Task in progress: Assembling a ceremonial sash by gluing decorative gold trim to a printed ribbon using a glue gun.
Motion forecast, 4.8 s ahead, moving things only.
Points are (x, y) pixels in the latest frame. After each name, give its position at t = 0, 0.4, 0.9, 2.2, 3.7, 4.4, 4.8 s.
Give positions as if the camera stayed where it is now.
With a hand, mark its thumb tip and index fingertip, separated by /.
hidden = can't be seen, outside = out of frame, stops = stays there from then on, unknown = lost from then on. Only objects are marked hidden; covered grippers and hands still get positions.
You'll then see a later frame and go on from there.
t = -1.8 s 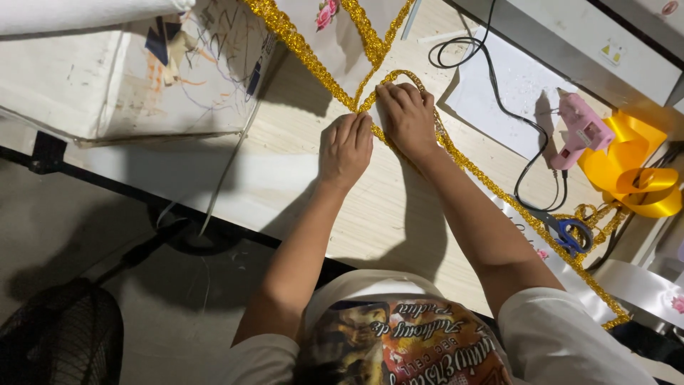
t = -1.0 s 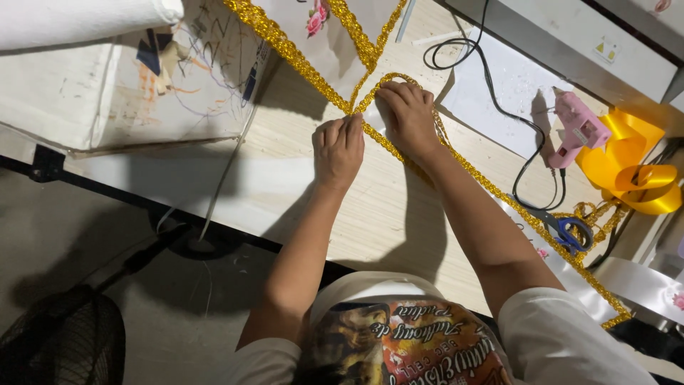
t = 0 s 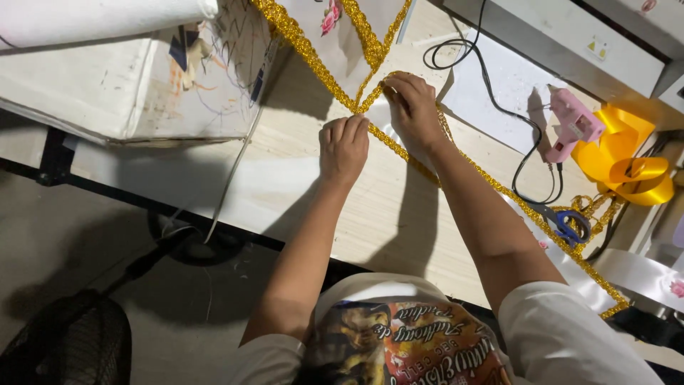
white "Reyna del Cielo" sash with gold edging: (507, 214) (503, 212) (501, 206) (501, 194) (498, 224) (570, 274) (583, 286)
strand of gold glitter trim: (400, 74) (395, 74) (397, 72) (420, 71) (430, 95) (564, 217) (586, 235)
left hand: (365, 127)/(365, 119) (366, 126)/(366, 119) (367, 126)/(366, 120) (358, 116)/(361, 106) (405, 111)/(396, 111) (554, 184)/(575, 159) (566, 192)/(583, 166)
right hand: (389, 95)/(385, 86) (383, 96)/(385, 82) (386, 96)/(386, 86) (374, 115)/(373, 93) (426, 112)/(431, 103) (566, 181)/(578, 171) (605, 202)/(608, 194)

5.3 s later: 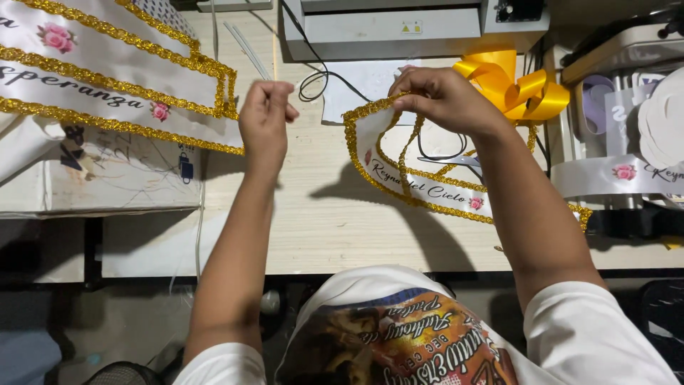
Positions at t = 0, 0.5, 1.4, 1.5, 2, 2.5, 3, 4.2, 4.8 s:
white "Reyna del Cielo" sash with gold edging: (420, 187) (417, 185) (414, 182) (418, 180) (451, 171) (432, 172) (410, 169) (368, 177) (367, 179)
blue-handled scissors: (468, 161) (468, 161) (468, 161) (468, 161) (468, 161) (474, 170) (516, 148) (353, 140) (348, 136)
strand of gold glitter trim: (409, 141) (407, 138) (404, 132) (400, 134) (447, 139) (412, 107) (360, 97) (329, 104) (329, 102)
left hand: (283, 84)/(290, 92) (369, 114)/(367, 92) (343, 122)/(344, 103) (345, 125)/(352, 105) (400, 130)/(417, 119) (363, 120)/(385, 92) (320, 108)/(335, 89) (305, 126)/(314, 85) (309, 125)/(318, 90)
right hand: (394, 106)/(393, 105) (399, 101)/(394, 99) (381, 108)/(376, 103) (382, 102)/(377, 99) (438, 111)/(434, 101) (490, 186)/(487, 169) (527, 185)/(521, 159) (376, 191)/(358, 165) (376, 190)/(353, 163)

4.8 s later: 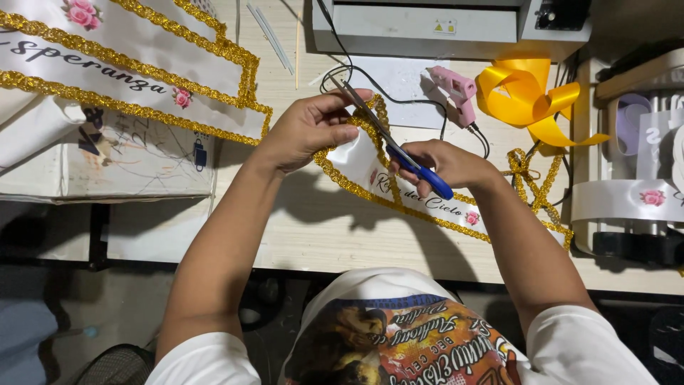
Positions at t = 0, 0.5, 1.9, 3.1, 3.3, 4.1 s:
white "Reyna del Cielo" sash with gold edging: (411, 195) (410, 195) (423, 194) (460, 190) (454, 191) (440, 190)
blue-handled scissors: (393, 147) (394, 148) (464, 143) (572, 198) stops
strand of gold glitter trim: (382, 112) (384, 115) (381, 121) (394, 104) stops
left hand: (357, 134)/(368, 96) (361, 134)/(374, 100) (363, 141)/(373, 101) (447, 163)/(459, 117) (432, 161)/(428, 129) (400, 146)/(403, 144)
right hand: (417, 204)/(392, 172) (419, 208)/(393, 171) (442, 164)/(453, 133) (452, 153)/(448, 153) (456, 134)/(452, 137) (428, 133)/(431, 133)

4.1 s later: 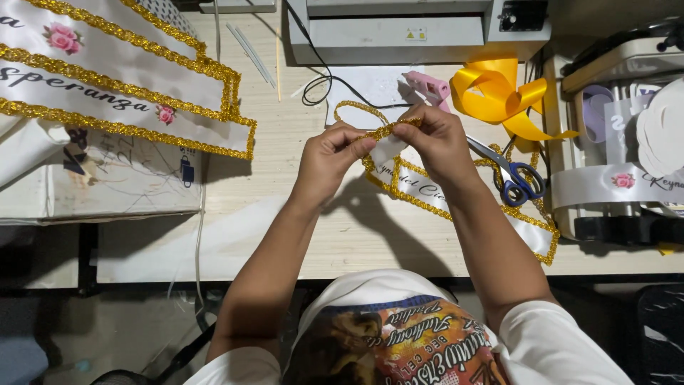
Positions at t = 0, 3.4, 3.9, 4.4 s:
white "Reyna del Cielo" sash with gold edging: (413, 184) (274, 124) (310, 139) (339, 169)
right hand: (397, 131)/(400, 131) (483, 168)/(484, 172) (489, 182)/(490, 187) (419, 145)/(430, 149)

